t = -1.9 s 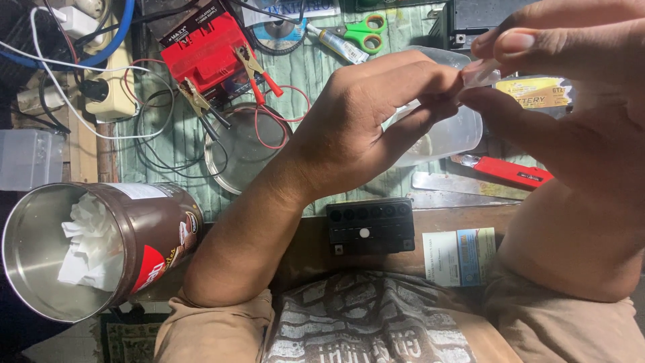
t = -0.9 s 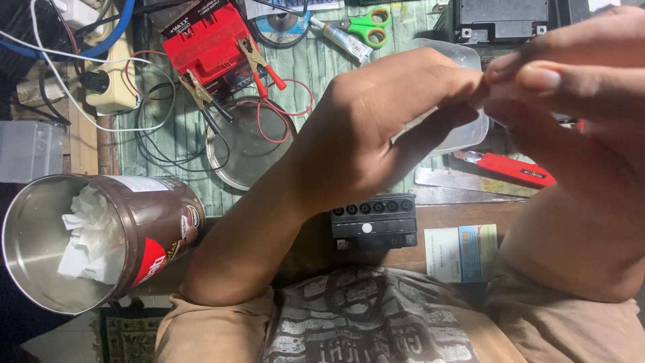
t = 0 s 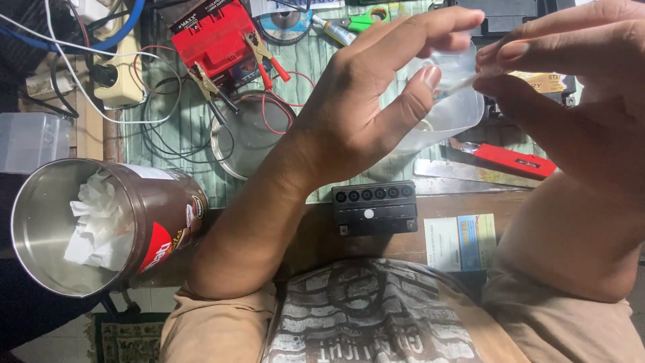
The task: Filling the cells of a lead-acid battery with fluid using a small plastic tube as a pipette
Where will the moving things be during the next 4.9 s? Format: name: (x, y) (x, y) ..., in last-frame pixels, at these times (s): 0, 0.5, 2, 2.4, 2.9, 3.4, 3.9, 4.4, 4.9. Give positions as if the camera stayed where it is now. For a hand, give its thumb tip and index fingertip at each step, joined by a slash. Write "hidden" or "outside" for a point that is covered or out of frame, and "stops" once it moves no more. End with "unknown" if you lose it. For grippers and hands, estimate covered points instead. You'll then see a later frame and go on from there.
small clear plastic syringe tube with white plunger: (462, 85) (449, 78) (420, 186) (412, 188) (396, 189) (402, 188) (404, 188) stops
left hand: (436, 76)/(474, 28) (440, 90)/(477, 31) (424, 84)/(476, 44) (409, 131)/(466, 99) (375, 176)/(392, 172) (396, 194)/(407, 173) (394, 198)/(405, 186) stops
right hand: (473, 78)/(511, 55) (474, 64)/(503, 49) (427, 187)/(449, 178) (413, 193)/(429, 190) (405, 197)/(412, 190) (403, 198)/(410, 187) (406, 190)/(415, 187) (406, 197)/(424, 185) (412, 199)/(430, 189)

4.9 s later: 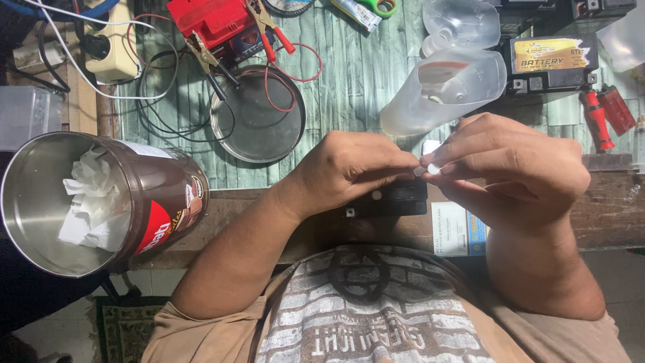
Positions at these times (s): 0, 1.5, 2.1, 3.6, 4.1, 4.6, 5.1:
right hand: (425, 181)/(446, 171) (436, 180)/(463, 172) (439, 182)/(468, 172) (446, 178)/(479, 167) (448, 177)/(483, 168) (453, 175)/(487, 169) (459, 174)/(492, 171)

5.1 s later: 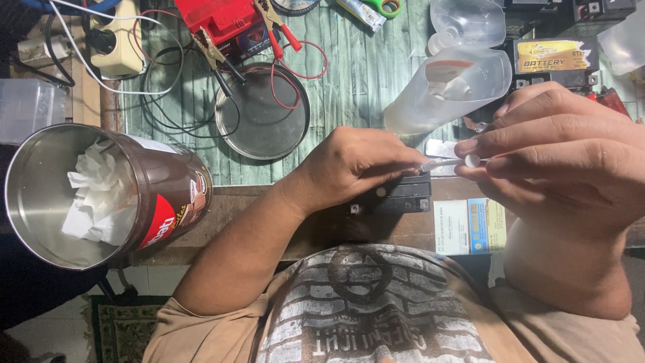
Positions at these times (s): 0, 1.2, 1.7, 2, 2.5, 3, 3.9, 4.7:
small clear plastic syringe tube with white plunger: (436, 163) (438, 163) (446, 162) (480, 156) (567, 59) (523, 17) (515, 23) (518, 16)
left hand: (412, 176)/(428, 163) (412, 174)/(427, 163) (413, 176)/(429, 163) (434, 172)/(454, 153) (537, 68)/(569, 43) (497, 41)/(506, 17) (494, 42)/(501, 26) (502, 42)/(494, 36)
right hand: (466, 170)/(500, 166) (468, 166)/(502, 164) (490, 164)/(492, 165) (554, 124)/(596, 136) (605, 55)/(629, 6) (541, 12)/outside (525, 16)/outside (493, 47)/outside

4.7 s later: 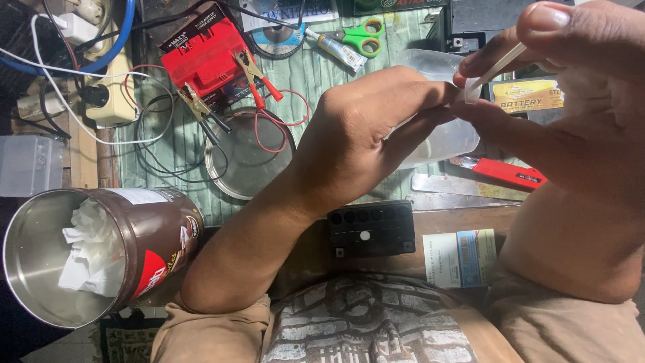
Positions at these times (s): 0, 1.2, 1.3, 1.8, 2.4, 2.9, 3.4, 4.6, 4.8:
small clear plastic syringe tube with white plunger: (470, 91) (469, 88) (468, 88) (467, 89) (476, 106) (464, 106) (472, 96) (407, 227) (408, 227)
left hand: (453, 118)/(448, 109) (450, 115)/(451, 104) (449, 114)/(448, 104) (450, 115)/(456, 94) (452, 129)/(466, 101) (452, 133)/(466, 99) (447, 125)/(459, 93) (399, 234)/(408, 225) (398, 234)/(405, 225)
right hand: (456, 107)/(541, 20) (454, 92)/(497, 48) (452, 91)/(493, 48) (446, 85)/(474, 62) (470, 102)/(501, 87) (466, 104)/(478, 90) (464, 88)/(488, 64) (420, 243)/(416, 235) (420, 242)/(418, 239)

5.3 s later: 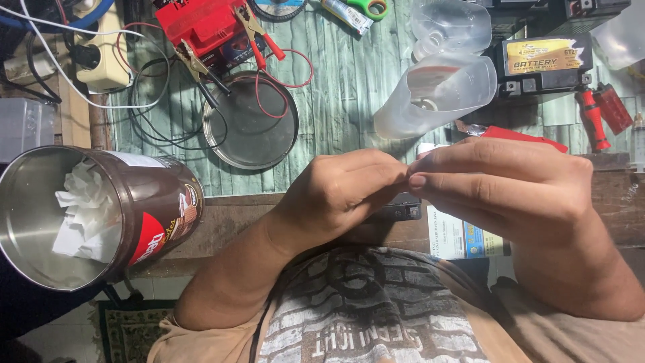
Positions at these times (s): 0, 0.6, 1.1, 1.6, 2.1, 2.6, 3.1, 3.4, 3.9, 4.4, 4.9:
small clear plastic syringe tube with white plunger: (407, 179) (401, 166) (399, 166) (404, 172) (408, 177) (410, 177) (411, 177) stops
right hand: (416, 193)/(417, 185) (409, 186)/(409, 173) (413, 182)/(402, 170) (419, 182)/(410, 174) (416, 184)/(415, 168) (422, 186)/(422, 165) (423, 185)/(426, 164) (424, 185)/(430, 166) (426, 185)/(435, 164) (426, 181)/(440, 165) (431, 181)/(449, 168)

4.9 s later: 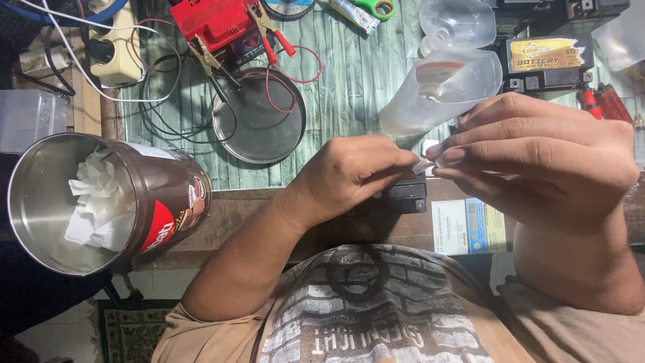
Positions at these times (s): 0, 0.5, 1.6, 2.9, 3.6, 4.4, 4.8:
small clear plastic syringe tube with white plunger: (422, 165) (424, 166) (426, 165) (429, 165) (427, 163) (592, 33) (536, 8)
left hand: (408, 177)/(416, 162) (408, 178)/(419, 162) (411, 178)/(423, 166) (410, 178)/(421, 167) (409, 175)/(415, 162) (531, 74)/(536, 41) (515, 32)/(476, 53)
right hand: (438, 169)/(456, 156) (444, 171)/(455, 152) (452, 170)/(472, 151) (456, 168)/(488, 157) (407, 168)/(457, 130) (523, 44)/(559, 3) (489, 30)/outside

